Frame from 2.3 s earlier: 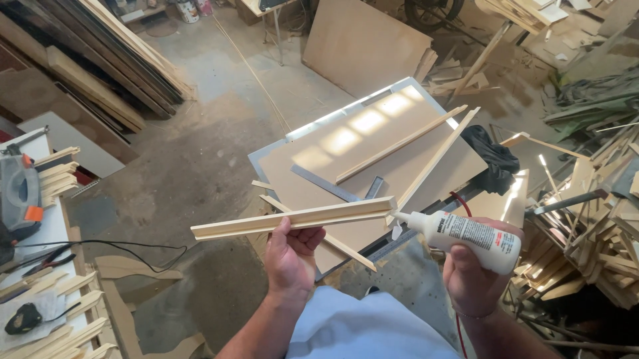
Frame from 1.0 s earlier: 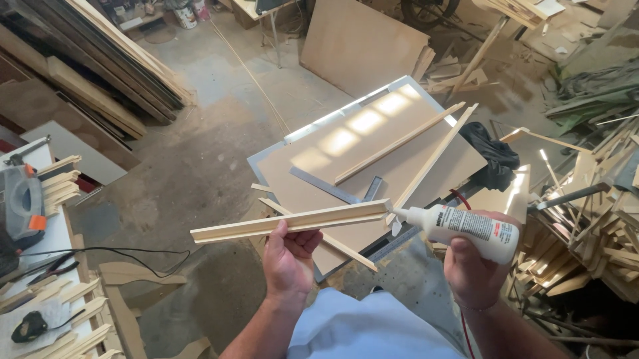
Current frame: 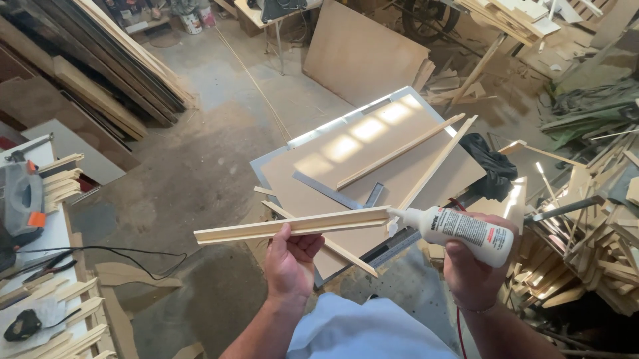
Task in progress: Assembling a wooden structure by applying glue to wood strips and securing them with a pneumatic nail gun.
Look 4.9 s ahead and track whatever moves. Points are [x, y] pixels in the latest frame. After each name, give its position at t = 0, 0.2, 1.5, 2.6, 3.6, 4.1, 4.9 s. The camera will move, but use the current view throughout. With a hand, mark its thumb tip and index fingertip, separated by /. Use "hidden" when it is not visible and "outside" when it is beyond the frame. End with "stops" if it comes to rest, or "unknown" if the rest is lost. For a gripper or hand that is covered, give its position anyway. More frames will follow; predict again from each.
white glue bottle: [458, 231] [456, 230] [359, 124] [361, 135] stops
short wood strip: [293, 225] [292, 226] [250, 341] [385, 169] [396, 115] stops
black cloth: [490, 167] [490, 167] [490, 167] [490, 167] [490, 167] [490, 167] [489, 138]
left hand: [285, 227]/[299, 222] [283, 228]/[298, 222] [259, 330]/[268, 325] [396, 266]/[404, 257] [408, 269]/[410, 271] unknown
right hand: [456, 242]/[478, 222] [455, 243]/[476, 220] [348, 138]/[347, 134] [428, 172]/[423, 168] [415, 112]/[417, 106] [487, 196]/[494, 190] [511, 138]/[497, 135]

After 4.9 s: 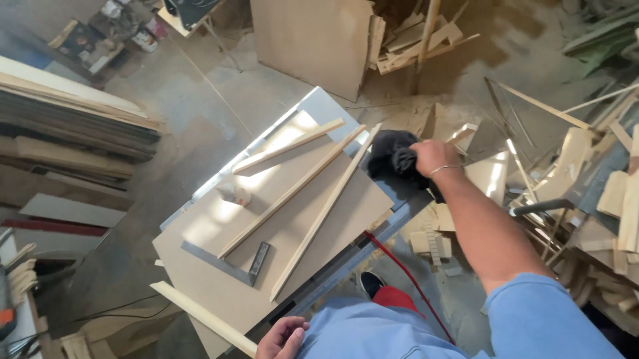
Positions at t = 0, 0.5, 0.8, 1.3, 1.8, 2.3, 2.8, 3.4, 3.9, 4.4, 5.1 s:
black cloth: [396, 160] [388, 161] [383, 147] [385, 156] [385, 156] [385, 156] [385, 156] [385, 156] [392, 151] [482, 155] [457, 170]
metal air blow gun: hidden hidden hidden hidden hidden hidden [362, 269] [433, 326] [455, 266] [435, 212] [424, 219]
red air hose: [409, 279] [409, 279] [409, 279] [409, 279] [432, 307] [420, 328] [405, 354] outside [444, 319] [432, 273] [440, 275]
left hand: [302, 329]/[304, 322] [287, 339]/[292, 332] [295, 329]/[298, 323] [317, 269]/[312, 257] [317, 271]/[307, 256] [319, 293]/[309, 276] [357, 296]/[359, 287] outside [405, 175]/[406, 149] [458, 157]/[461, 153] [430, 172]/[435, 165]
right hand: [422, 157]/[408, 151] [413, 158]/[398, 157] [385, 168]/[362, 158] [395, 197]/[403, 192] [373, 245]/[386, 241] [371, 236]/[377, 234] [381, 303]/[384, 291] [431, 314]/[420, 301] [454, 252]/[441, 250] [421, 201]/[414, 212] [417, 209]/[419, 219]

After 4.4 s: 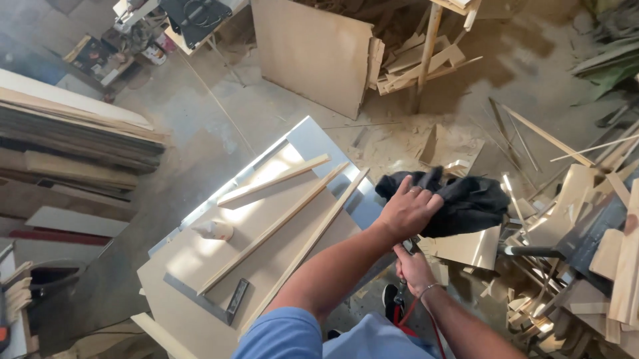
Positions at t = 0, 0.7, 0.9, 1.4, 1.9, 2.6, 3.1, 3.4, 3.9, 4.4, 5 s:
short wood strip: [165, 339] [165, 339] [165, 339] [165, 339] [165, 339] [165, 339] [165, 339] outside outside [173, 357] [186, 334]
black cloth: [454, 202] [427, 219] [407, 208] [391, 214] [386, 213] stops
metal air blow gun: [409, 254] [399, 261] [405, 270] [400, 296] [365, 301] [315, 352] outside outside outside outside outside
red air hose: [411, 311] [415, 317] [422, 336] outside outside outside outside outside outside outside outside
left hand: [427, 206]/[430, 203] [395, 224]/[400, 218] [388, 219]/[395, 214] [398, 224]/[384, 230] [299, 262]/[264, 240] [281, 272]/[252, 251] [259, 284]/[236, 263] [192, 340]/[172, 326] [199, 358]/[184, 338] outside/[183, 330] outside
right hand: [396, 243]/[389, 253] [393, 250]/[394, 260] [396, 267]/[392, 279] [392, 299]/[390, 299] [358, 309]/[362, 308] [305, 357]/[312, 357] outside outside outside outside outside

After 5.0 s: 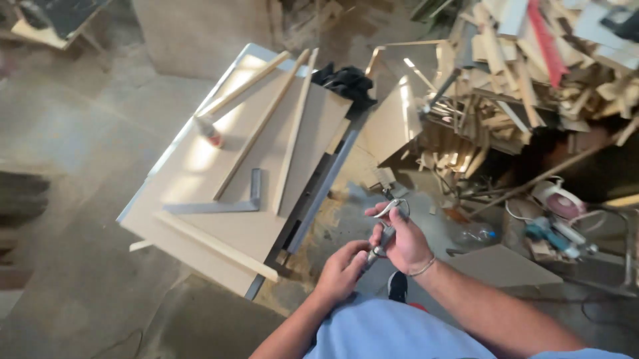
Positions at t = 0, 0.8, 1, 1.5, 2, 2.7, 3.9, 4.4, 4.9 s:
metal air blow gun: [387, 221] [564, 186] [577, 167] [583, 242] [585, 304] [625, 286] [519, 208] [472, 215] [522, 144]
red air hose: [456, 250] outside [524, 250] [529, 208] [527, 221] [544, 205] [491, 237] [478, 241] [518, 199]
teal and gray pneumatic nail gun: [552, 237] [552, 237] [552, 237] [552, 237] [552, 237] [579, 234] [464, 173] [475, 145] [472, 109]
left hand: [361, 253]/[366, 247] [530, 225]/[525, 229] [550, 208]/[535, 226] [531, 239]/[529, 244] [550, 229]/[524, 221] [592, 229]/[570, 227] [448, 199]/[438, 181] [457, 169]/[456, 168] [449, 134]/[457, 130]
right hand: [392, 208]/[377, 211] [554, 180]/[535, 200] [570, 163]/[548, 177] [596, 236]/[574, 226] [592, 308]/[570, 296] [627, 283]/[607, 277] [516, 211]/[513, 205] [470, 216]/[464, 205] [516, 148]/[514, 144]

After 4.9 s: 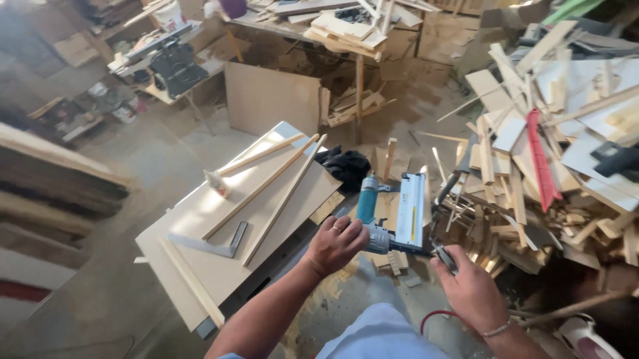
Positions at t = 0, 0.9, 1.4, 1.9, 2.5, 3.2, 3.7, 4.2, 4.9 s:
long wood strip: [286, 198] [286, 198] [286, 198] [285, 194] [284, 185] [268, 183] stops
metal air blow gun: [444, 258] [323, 276] [290, 238] [314, 224] [307, 228] [286, 206] [291, 193] [290, 205] [359, 227]
red air hose: [431, 315] [336, 290] [296, 280] [315, 259] [326, 257] [315, 260] [274, 263] [265, 300] [280, 305]
teal and gray pneumatic nail gun: [387, 214] [256, 246] [280, 228] [307, 214] [300, 220] [287, 200] stops
left hand: [364, 232]/[365, 230] [241, 268]/[243, 262] [256, 243]/[259, 239] [266, 218]/[270, 224] [233, 219]/[231, 220] [228, 219]/[220, 218] [281, 236]/[292, 229] [284, 248]/[286, 256] [270, 249]/[284, 256]
right hand: [434, 262]/[441, 257] [315, 281]/[312, 277] [284, 248]/[290, 226] [308, 238]/[306, 204] [312, 238]/[293, 210] [280, 217]/[287, 192] [279, 195]/[284, 179] [275, 210]/[288, 186] [348, 228]/[348, 250]

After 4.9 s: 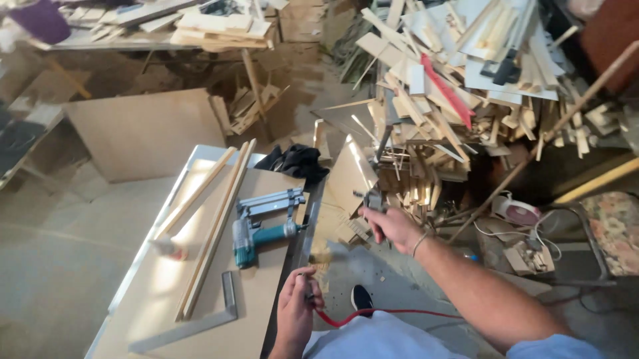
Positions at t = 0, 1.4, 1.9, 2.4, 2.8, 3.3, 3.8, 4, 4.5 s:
metal air blow gun: [372, 204] [445, 77] hidden hidden hidden hidden hidden hidden [397, 98]
red air hose: [344, 320] [332, 249] [376, 245] [369, 250] [345, 243] [302, 294] [285, 301] [290, 249] [308, 239]
teal and gray pneumatic nail gun: [266, 225] [266, 225] [266, 225] [266, 225] [266, 225] [265, 220] [277, 176] [284, 162] [291, 167]
left hand: [300, 274]/[316, 272] [317, 239]/[326, 237] [339, 229]/[345, 225] [328, 237]/[339, 234] [300, 228]/[315, 226] [271, 265]/[284, 263] [270, 260]/[283, 255] [289, 249]/[299, 248] [304, 241]/[321, 241]
right hand: [362, 211]/[376, 230] [444, 87]/[453, 70] unknown

